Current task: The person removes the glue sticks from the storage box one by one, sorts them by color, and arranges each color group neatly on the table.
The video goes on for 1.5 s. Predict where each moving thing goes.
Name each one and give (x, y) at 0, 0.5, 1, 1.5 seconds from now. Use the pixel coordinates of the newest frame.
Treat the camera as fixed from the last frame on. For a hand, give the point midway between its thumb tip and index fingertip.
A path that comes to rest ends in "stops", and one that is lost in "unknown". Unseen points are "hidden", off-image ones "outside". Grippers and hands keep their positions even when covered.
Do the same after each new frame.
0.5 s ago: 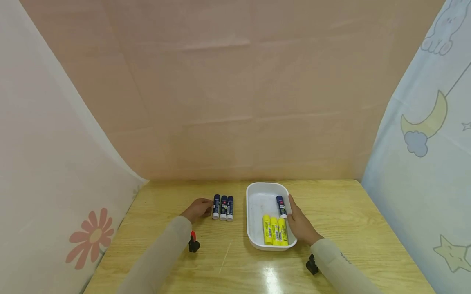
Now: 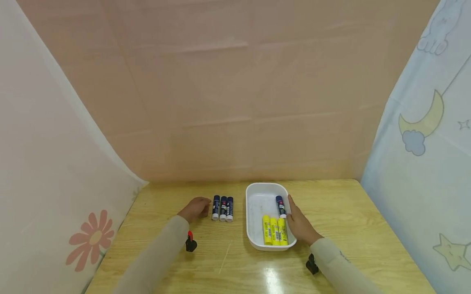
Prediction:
left hand: (212, 203) (236, 183) (258, 189) unknown

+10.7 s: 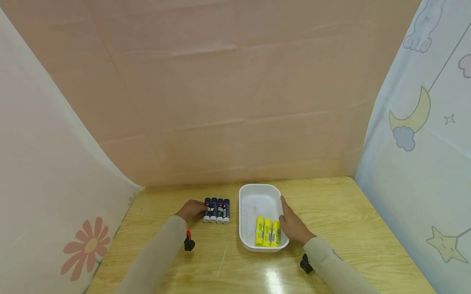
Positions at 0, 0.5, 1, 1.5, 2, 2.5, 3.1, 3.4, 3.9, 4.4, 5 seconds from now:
left hand: (209, 210) (209, 209) (208, 208) (207, 207) (204, 207) (204, 208) (217, 187) (230, 187) (248, 197) (258, 209) (260, 217)

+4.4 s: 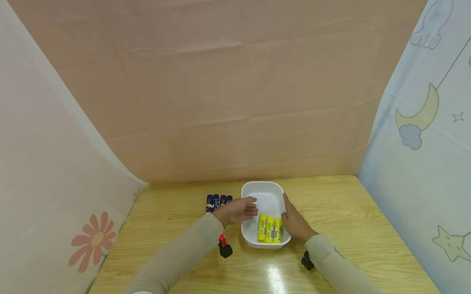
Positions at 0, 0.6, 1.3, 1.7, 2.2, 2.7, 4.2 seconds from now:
left hand: (260, 206) (263, 215) (263, 221) (264, 224) (264, 223) (267, 228) unknown

